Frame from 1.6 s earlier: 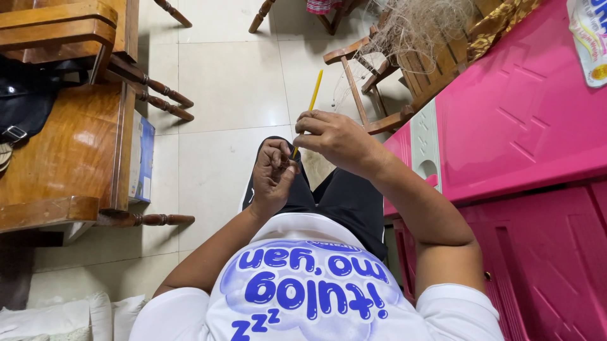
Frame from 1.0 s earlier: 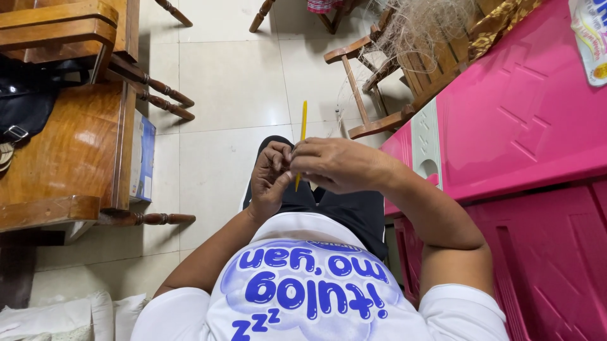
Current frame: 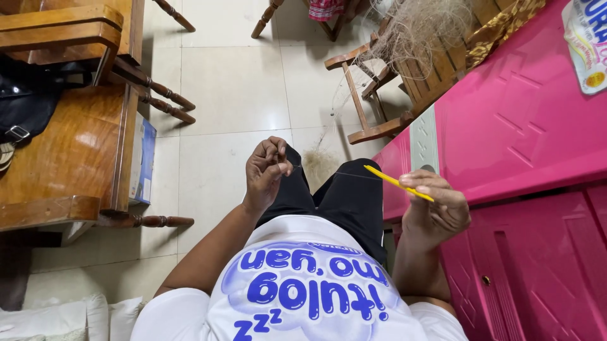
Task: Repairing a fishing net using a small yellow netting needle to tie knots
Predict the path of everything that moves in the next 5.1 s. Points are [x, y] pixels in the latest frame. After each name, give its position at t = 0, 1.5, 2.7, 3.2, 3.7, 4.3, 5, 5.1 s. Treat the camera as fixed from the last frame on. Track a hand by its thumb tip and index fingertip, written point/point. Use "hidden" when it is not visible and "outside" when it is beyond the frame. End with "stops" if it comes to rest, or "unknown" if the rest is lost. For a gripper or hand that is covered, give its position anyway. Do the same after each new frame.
yellow netting needle: [398, 184] [366, 178] [385, 192] [388, 208] [381, 200] [396, 190] [400, 162] [388, 157]
translucent fishing net: [417, 36] outside [447, 36] [452, 39] [448, 47] [436, 35] [438, 36] [442, 35]
left hand: [285, 164]/[266, 161] [287, 130]/[270, 131] [345, 155]/[321, 141] [307, 141]/[329, 147] [318, 153]/[320, 161] [318, 154]/[312, 155] [317, 168]/[313, 155] [320, 173]/[315, 159]
right hand: [410, 191]/[417, 196] [379, 154]/[378, 154] [379, 171]/[375, 171] [384, 193]/[379, 191] [381, 178]/[378, 175] [397, 188]/[407, 160] [408, 169]/[403, 158] [394, 161]/[390, 151]

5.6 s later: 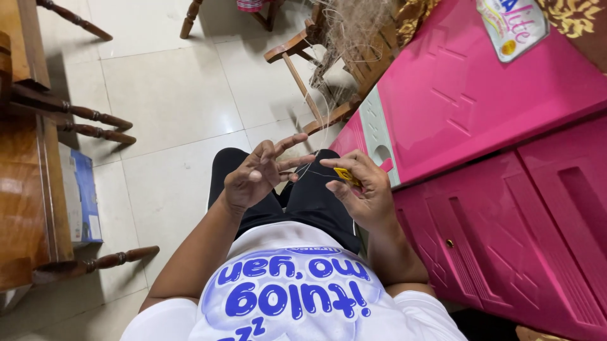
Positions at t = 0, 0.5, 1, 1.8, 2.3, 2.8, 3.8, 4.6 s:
yellow netting needle: [346, 176] [290, 149] [314, 134] [333, 134] [397, 137] [376, 140] [325, 156] [336, 168]
translucent fishing net: [358, 30] [355, 30] [357, 7] [357, 17] [356, 15] [350, 11] [354, 22] [362, 19]
left hand: [257, 179]/[261, 167] [259, 168]/[273, 152] [296, 194]/[303, 131] [275, 136]/[283, 148] [270, 143]/[274, 159] [250, 144]/[263, 150] [271, 167]/[255, 158] [287, 155]/[262, 138]
right hand: [328, 182]/[323, 162] [283, 155]/[284, 152] [289, 134]/[293, 136] [307, 133]/[310, 128] [371, 133]/[374, 131] [354, 137]/[356, 136] [331, 160]/[325, 149] [317, 154]/[318, 155]

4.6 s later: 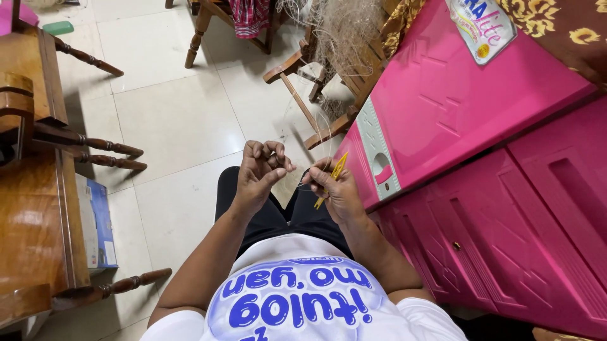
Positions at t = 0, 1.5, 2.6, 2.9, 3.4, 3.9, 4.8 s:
yellow netting needle: [331, 180] [293, 169] [253, 222] [244, 218] [252, 219] [263, 215] [302, 185]
translucent fishing net: [341, 40] [337, 44] [345, 42] [353, 53] [354, 58] [338, 28] [352, 45]
left hand: [282, 171]/[257, 157] [271, 177]/[261, 167] [269, 195]/[248, 174] [284, 196]/[263, 178] [273, 203]/[257, 186] [273, 176]/[250, 183] [271, 170]/[241, 167]
right hand: [311, 168]/[313, 169] [295, 172]/[293, 162] [226, 254]/[222, 252] [208, 248]/[203, 252] [222, 246]/[212, 242] [265, 222]/[256, 212] [286, 159]/[288, 163]

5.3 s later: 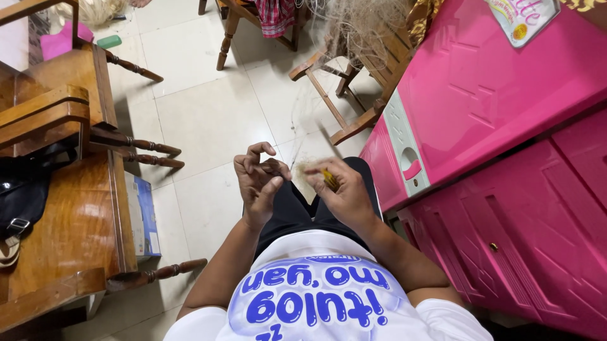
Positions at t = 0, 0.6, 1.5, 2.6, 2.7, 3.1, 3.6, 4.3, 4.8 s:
yellow netting needle: [328, 177] [302, 193] [315, 193] [329, 186] [331, 183] [336, 182] [331, 187] [326, 186] [306, 178]
left hand: [280, 178]/[251, 172] [274, 167]/[257, 168] [297, 182]/[268, 182] [288, 170]/[276, 170] [289, 166]/[278, 168] [292, 161]/[275, 166] [287, 161]/[276, 167] [284, 166]/[268, 170] [286, 169]/[266, 176]
right hand: [306, 182]/[305, 173] [308, 197]/[292, 177] [311, 182]/[312, 172] [303, 171]/[303, 168] [307, 167]/[309, 167] [317, 162]/[317, 169] [314, 162]/[315, 172] [323, 172]/[320, 157] [308, 185]/[307, 179]

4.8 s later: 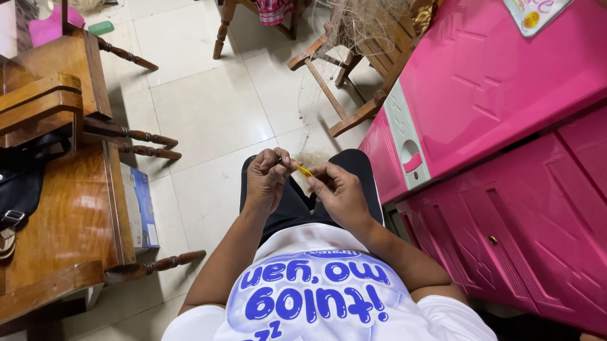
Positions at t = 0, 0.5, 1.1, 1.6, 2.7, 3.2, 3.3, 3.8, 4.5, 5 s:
yellow netting needle: [306, 172] [307, 166] [311, 169] [316, 174] [308, 204] [338, 164] [331, 171] [257, 212] [323, 109] [317, 144]
translucent fishing net: [368, 27] [367, 28] [367, 28] [367, 29] [372, 22] [367, 22] [367, 20] [370, 18] [360, 11] [374, 17]
left hand: [285, 163]/[266, 170] [291, 163]/[267, 174] [287, 160]/[268, 172] [294, 158]/[281, 172] [271, 170]/[257, 178] [264, 167]/[251, 173] [264, 166]/[250, 171] [268, 168]/[254, 169] [281, 159]/[257, 164] [285, 161]/[260, 164]
right hand: [309, 180]/[308, 174] [318, 170]/[311, 164] [316, 169]/[308, 164] [306, 174]/[302, 169] [302, 231]/[292, 229] [333, 163]/[333, 158] [326, 175]/[327, 168] [256, 224]/[245, 221] [320, 100]/[315, 96] [288, 147]/[288, 139]

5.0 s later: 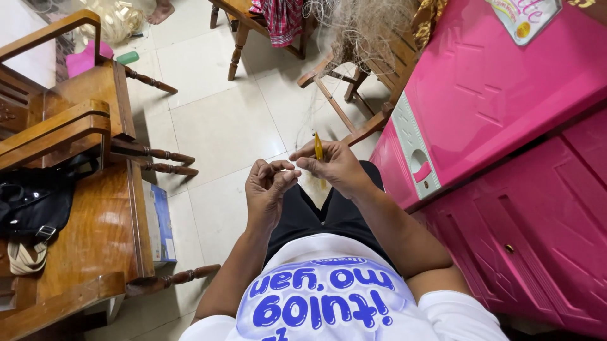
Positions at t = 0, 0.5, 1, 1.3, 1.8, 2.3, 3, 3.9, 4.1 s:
yellow netting needle: [320, 155] [326, 148] [326, 146] [331, 162] [337, 170] [329, 159] [313, 165] [320, 159] [318, 161]
translucent fishing net: [368, 36] [371, 39] [370, 37] [371, 37] [366, 17] [358, 20] [349, 26] [349, 32] [346, 32]
left hand: [290, 172]/[266, 176] [298, 173]/[272, 176] [291, 169]/[269, 175] [283, 162]/[264, 174] [277, 158]/[259, 170] [268, 158]/[253, 172] [283, 173]/[260, 179] [263, 170]/[253, 184] [272, 176]/[255, 179]
right hand: [292, 159]/[292, 152] [299, 148]/[302, 148] [300, 147]/[302, 147] [311, 163]/[309, 156] [311, 154]/[310, 156] [306, 141]/[306, 147] [283, 160]/[277, 164] [290, 151]/[289, 155] [289, 152]/[289, 156]

